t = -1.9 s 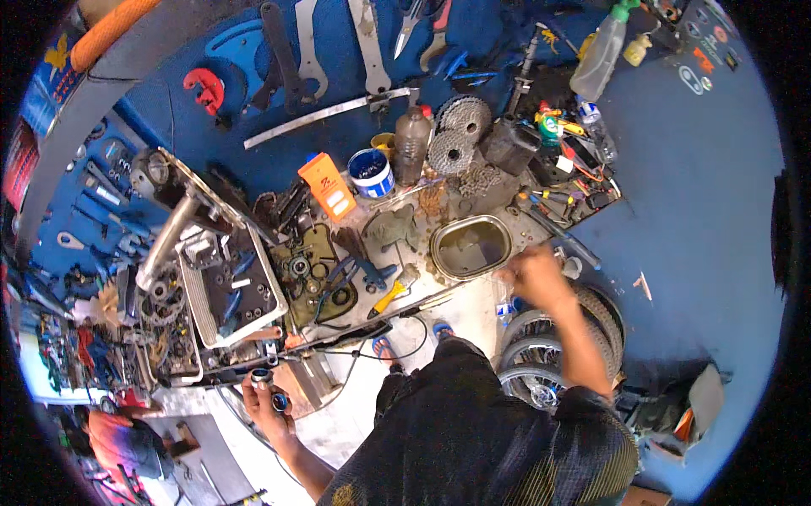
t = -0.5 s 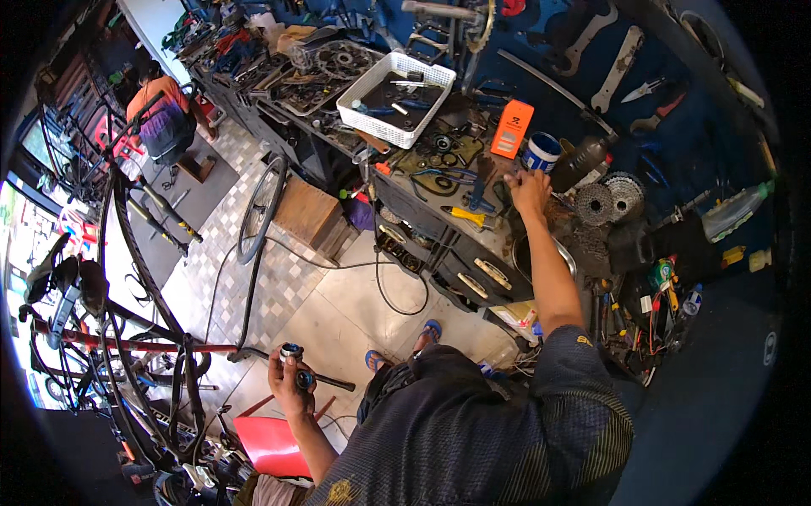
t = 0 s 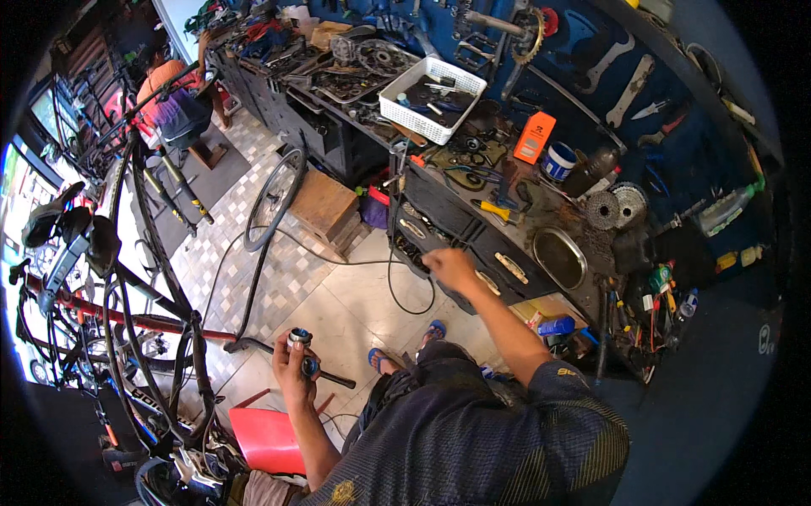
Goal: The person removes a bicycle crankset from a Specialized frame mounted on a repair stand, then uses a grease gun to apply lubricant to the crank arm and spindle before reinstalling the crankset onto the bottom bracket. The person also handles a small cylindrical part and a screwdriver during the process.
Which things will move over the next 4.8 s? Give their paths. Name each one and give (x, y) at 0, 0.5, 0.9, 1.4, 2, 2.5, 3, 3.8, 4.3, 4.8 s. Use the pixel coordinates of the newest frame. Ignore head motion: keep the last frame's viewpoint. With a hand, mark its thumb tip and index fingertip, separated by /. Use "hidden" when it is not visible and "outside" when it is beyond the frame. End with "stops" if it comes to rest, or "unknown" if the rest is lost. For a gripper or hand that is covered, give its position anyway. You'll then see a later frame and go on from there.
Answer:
silver bottom bracket bearing cup: (299, 338) (301, 329) (273, 314) (274, 321) (271, 323) (271, 319) (90, 392) (191, 333) (198, 330) hidden
silver bottom bracket bearing cup: (309, 366) (315, 357) (300, 338) (305, 338) (304, 337) (292, 320) (240, 287) (225, 319) (224, 318) (215, 322)
left hand: (297, 342)/(296, 333) (299, 338)/(297, 320) (267, 328)/(274, 308) (262, 345)/(278, 308) (263, 343)/(279, 316) (260, 337)/(277, 316) (93, 394)/(89, 389) (192, 337)/(190, 329) (198, 334)/(198, 325) (199, 339)/(202, 336)
right hand: (427, 261)/(424, 252) (327, 321)/(316, 297) (303, 303)/(287, 283) (303, 313)/(277, 288) (320, 334)/(285, 313) (309, 331)/(278, 309) (249, 296)/(236, 279) (229, 325)/(226, 312) (223, 325)/(223, 313) (218, 329)/(218, 314)

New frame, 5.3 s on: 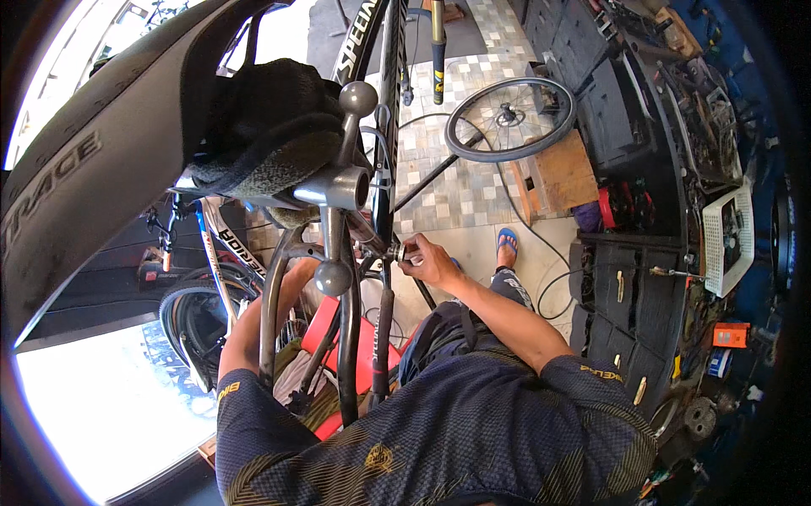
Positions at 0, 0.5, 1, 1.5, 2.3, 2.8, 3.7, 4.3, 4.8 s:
right hand: (399, 265)/(407, 244) (401, 246)/(407, 267) (396, 266)/(405, 245) (398, 266)/(404, 244) (399, 251)/(404, 258) (396, 260)/(402, 249) (401, 241)/(405, 268) (395, 266)/(405, 244) (401, 266)/(404, 244)

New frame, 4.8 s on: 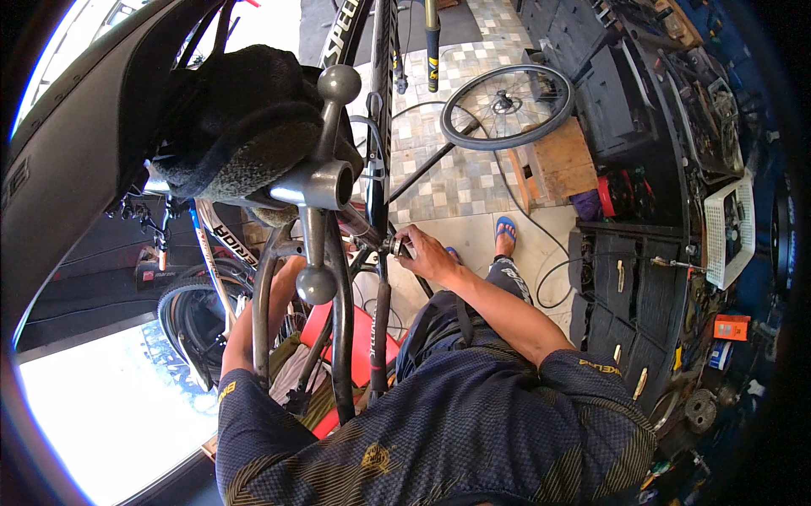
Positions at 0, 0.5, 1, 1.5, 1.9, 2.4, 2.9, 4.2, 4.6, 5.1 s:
right hand: (398, 258)/(400, 235) (395, 248)/(401, 241) (400, 229)/(400, 259) (401, 230)/(400, 255) (399, 232)/(400, 247) (397, 246)/(401, 243) (398, 236)/(402, 252) (398, 252)/(402, 230) (390, 254)/(400, 234) (394, 243)/(400, 234)

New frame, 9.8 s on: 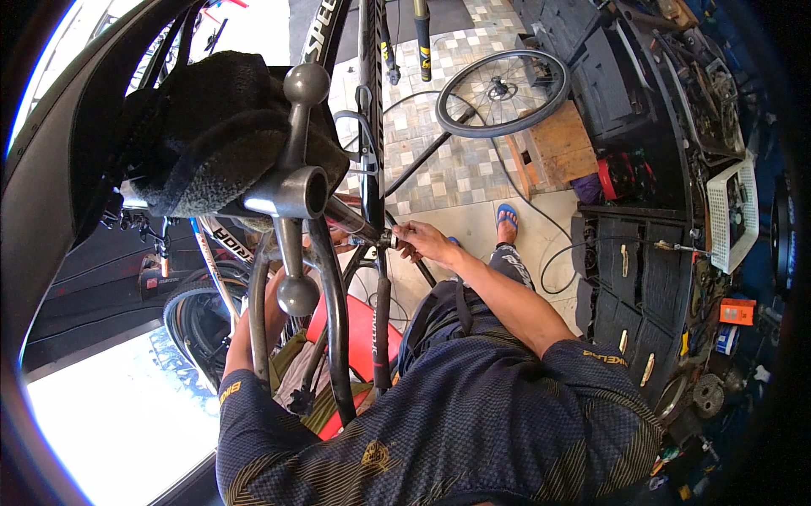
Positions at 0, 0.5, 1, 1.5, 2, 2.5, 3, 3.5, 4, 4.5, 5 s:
right hand: (395, 228)/(397, 239) (394, 227)/(396, 237) (394, 228)/(396, 238) (394, 228)/(396, 238) (391, 230)/(394, 243) (392, 231)/(392, 240) (391, 232)/(393, 241) (387, 233)/(392, 235) (387, 236)/(394, 231) (387, 246)/(392, 226) (385, 238)/(392, 230)

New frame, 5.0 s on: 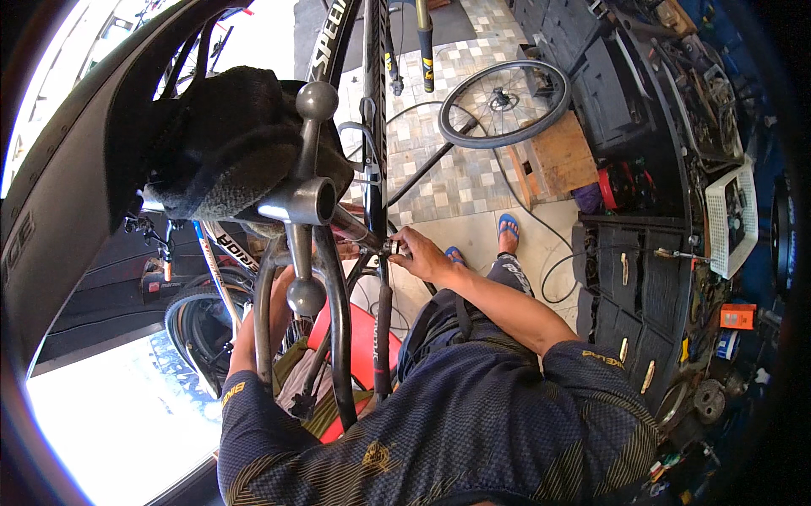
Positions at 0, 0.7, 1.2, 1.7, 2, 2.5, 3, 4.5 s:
teal-handled metal tool: hidden hidden hidden hidden (703, 332) (703, 332) (703, 332) (734, 280)
left hand: (351, 250)/(354, 248) (350, 251)/(353, 247) (348, 257)/(350, 254) (344, 240)/(346, 236) (346, 228)/(349, 238) (348, 224)/(347, 243) (342, 241)/(344, 230) (348, 223)/(347, 236)
right hand: (388, 247)/(395, 239) (394, 237)/(397, 242) (421, 230)/(421, 243) (433, 228)/(431, 242) (439, 225)/(441, 239) (443, 228)/(443, 240) (516, 223)/(516, 219) (759, 289)/(755, 303)

